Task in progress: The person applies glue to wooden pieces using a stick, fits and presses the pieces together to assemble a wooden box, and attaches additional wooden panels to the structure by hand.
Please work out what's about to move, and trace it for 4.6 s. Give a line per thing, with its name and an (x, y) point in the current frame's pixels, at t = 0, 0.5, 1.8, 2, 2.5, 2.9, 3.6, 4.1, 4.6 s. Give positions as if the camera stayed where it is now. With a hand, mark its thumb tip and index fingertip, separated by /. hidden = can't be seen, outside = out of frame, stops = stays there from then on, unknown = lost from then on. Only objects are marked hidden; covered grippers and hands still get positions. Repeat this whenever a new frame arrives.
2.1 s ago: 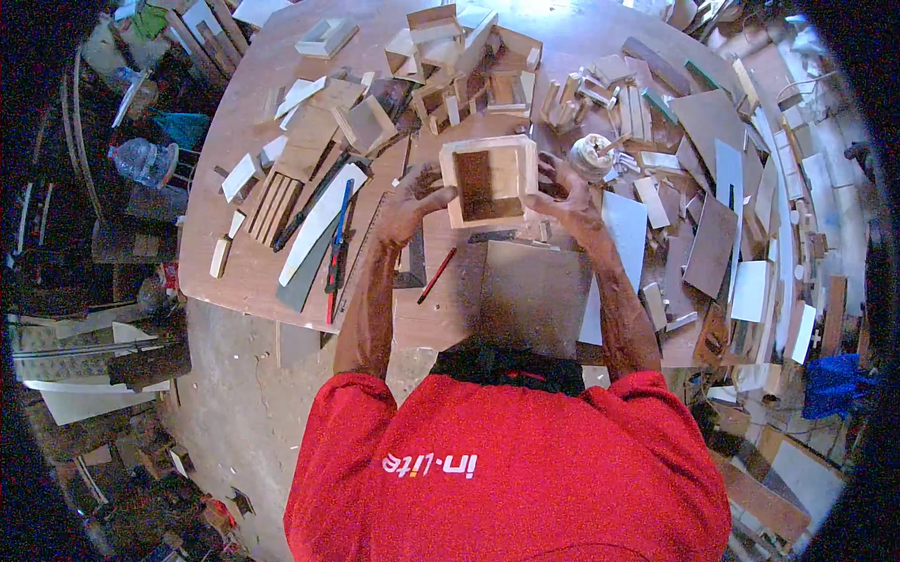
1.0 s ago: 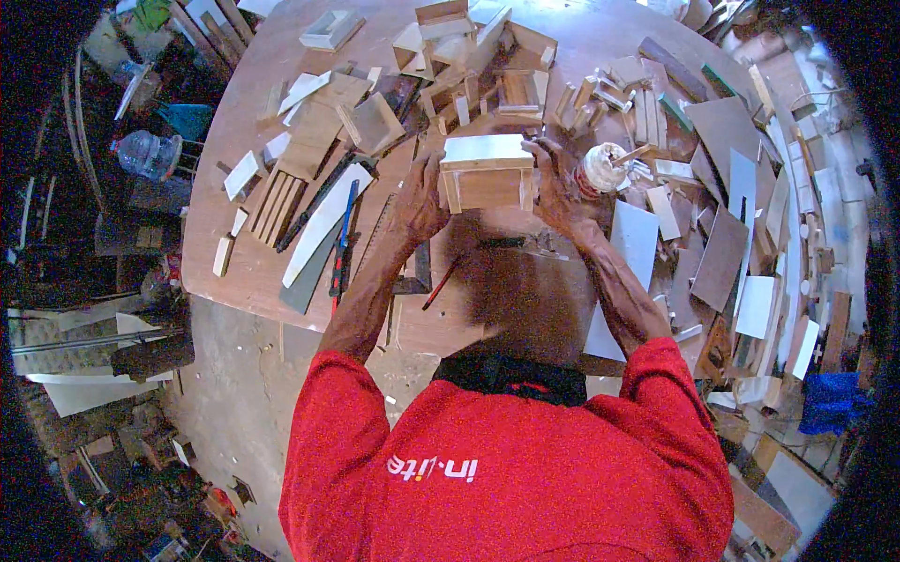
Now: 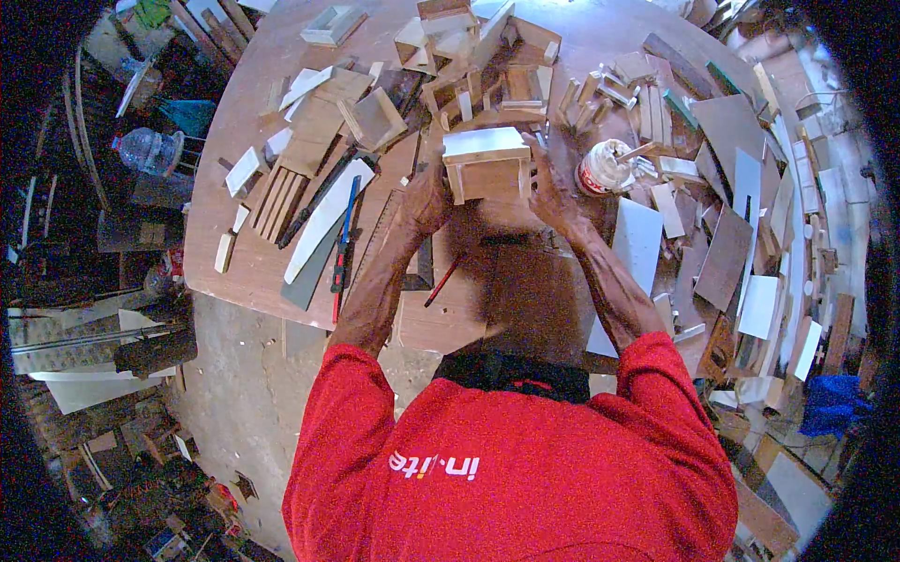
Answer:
small wooden box with white panel: (487, 163) (486, 167) (487, 184) (485, 185) (483, 182) (490, 174) (491, 172) (483, 173) (481, 178)
left hand: (447, 189)/(438, 149) (460, 208)/(432, 161) (469, 234)/(449, 194) (475, 230)/(446, 186) (549, 217)/(542, 173) (515, 186)/(470, 151) (513, 177)/(444, 138) (499, 179)/(448, 128) (486, 199)/(470, 120)
right hand: (536, 191)/(530, 148) (540, 199)/(544, 169) (525, 202)/(531, 184) (513, 200)/(515, 170) (578, 222)/(585, 204) (596, 257)/(602, 237) (619, 286)/(630, 266) stops

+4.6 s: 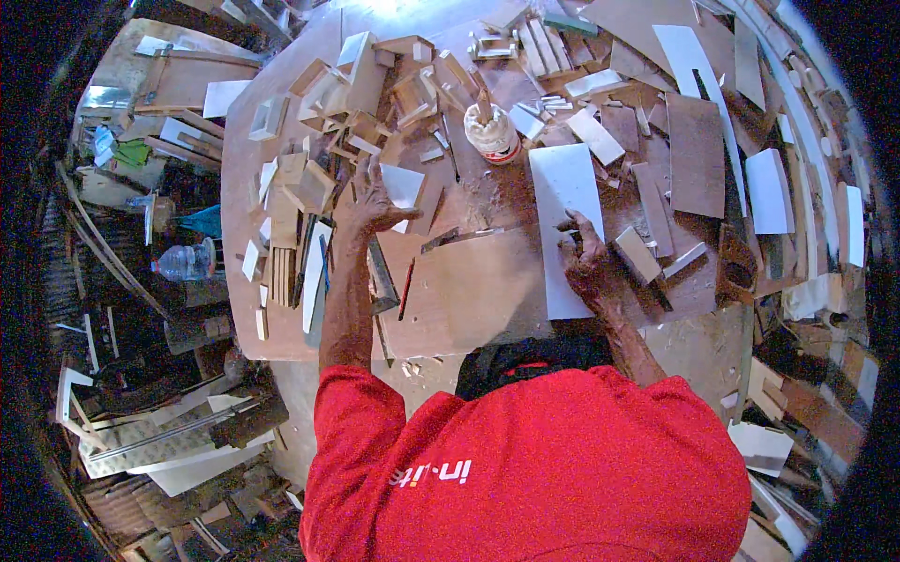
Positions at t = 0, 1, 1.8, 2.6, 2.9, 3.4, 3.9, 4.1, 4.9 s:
small wooden box with white panel: (405, 197) (417, 188) (402, 195) (398, 208) (387, 219) (381, 212) stops
left hand: (418, 212)/(373, 155) (397, 233)/(378, 157) (408, 216)/(368, 158) (381, 211)/(385, 157) (388, 219)/(387, 157) (412, 213)/(384, 151) (395, 222)/(376, 160) stops
right hand: (570, 239)/(571, 210) (568, 238)/(573, 213) (570, 233)/(572, 210) (572, 225)/(576, 200) (577, 218)/(582, 194) (573, 222)/(581, 196) (575, 224)/(583, 199) (577, 221)/(584, 196) (575, 216)/(574, 208)

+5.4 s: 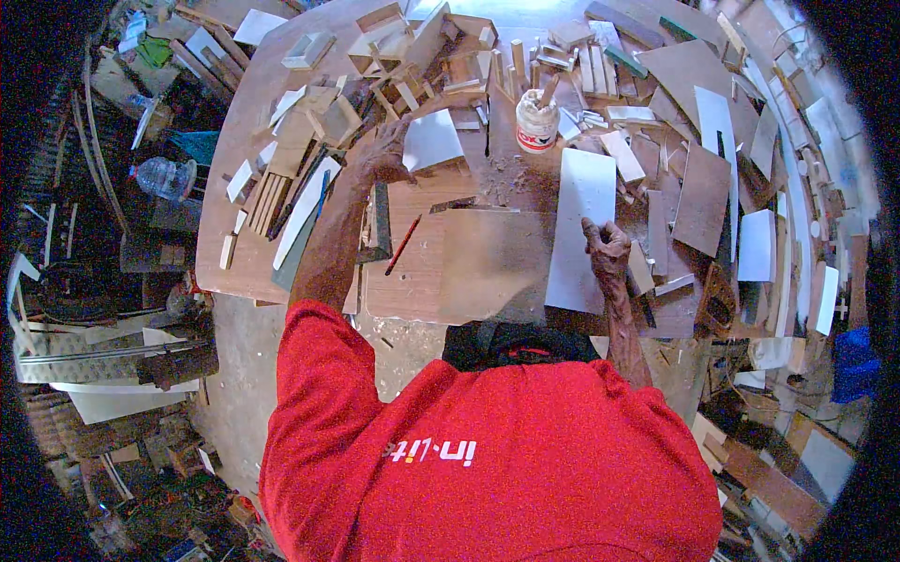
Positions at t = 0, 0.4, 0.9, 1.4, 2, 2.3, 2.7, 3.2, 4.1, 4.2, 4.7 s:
light rectangular wooden piece: (622, 156) (622, 156) (622, 156) (622, 156) (622, 156) (623, 153) (637, 172) (567, 205) (489, 181) (480, 182) (465, 190)
left hand: (410, 182)/(406, 114) (416, 179)/(413, 113) (414, 179)/(414, 110) (423, 177)/(418, 104) (425, 187)/(426, 115) (433, 190)/(429, 120) (526, 200)/(514, 151) (557, 194)/(550, 162) (496, 193)/(467, 149) (493, 193)/(459, 145) (472, 183)/(459, 153)
right hand: (586, 222)/(589, 236) (597, 230)/(593, 233) (581, 234)/(588, 244) (643, 228)/(641, 219) (644, 201)/(664, 194) (629, 173)/(646, 163) (644, 201)/(653, 196) (599, 231)/(603, 206) (524, 205)/(522, 190) (520, 204)/(512, 194) (502, 226)/(498, 206)

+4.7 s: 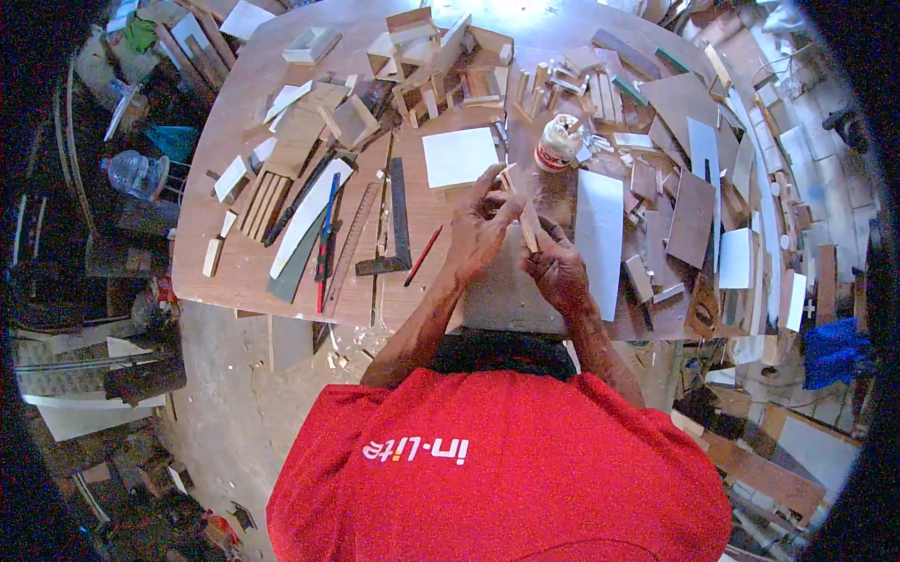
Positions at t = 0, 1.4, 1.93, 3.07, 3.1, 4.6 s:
light rectangular wooden piece: (520, 207) (454, 130) (464, 131) (458, 127) (458, 127) (450, 127)
left hand: (522, 200)/(505, 169) (411, 159)/(402, 146) (439, 142)/(443, 115) (443, 133)/(447, 129) (443, 132)/(447, 129) (431, 97)/(419, 94)
right hand: (540, 241)/(531, 222) (486, 132)/(478, 118) (509, 151)/(516, 122) (582, 243)/(585, 229) stops

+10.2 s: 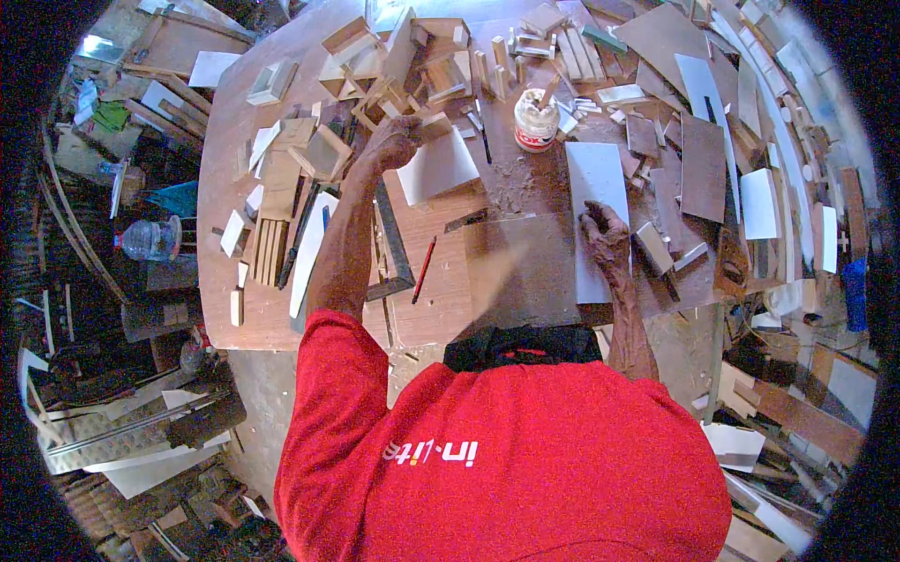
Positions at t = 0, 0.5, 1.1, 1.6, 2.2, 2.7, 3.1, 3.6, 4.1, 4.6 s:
light rectangular wooden piece: (429, 128) (429, 129) (427, 121) (405, 91) (431, 131) (462, 130) (500, 181) (549, 257) (534, 256) hidden
squarish reddish-brown wooden panel: (641, 136) (641, 136) (641, 136) (641, 136) (641, 136) (641, 136) (657, 130) (594, 197) (552, 208) (552, 198)
left hand: (415, 138)/(418, 131) (417, 137)/(418, 133) (411, 134)/(414, 124) (401, 114)/(406, 101) (417, 134)/(418, 125) (450, 151)/(451, 141) (533, 242)/(537, 224) (556, 225)/(552, 202) (538, 217)/(530, 181) (544, 223)/(515, 169)
right hand: (588, 217)/(590, 204) (587, 217)/(590, 204) (586, 216)/(590, 204) (587, 216)/(591, 203) (586, 215)/(589, 206) (644, 143)/(654, 142) (652, 138)/(660, 139) (610, 204)/(605, 201) (560, 224)/(564, 205) (554, 224)/(544, 209)

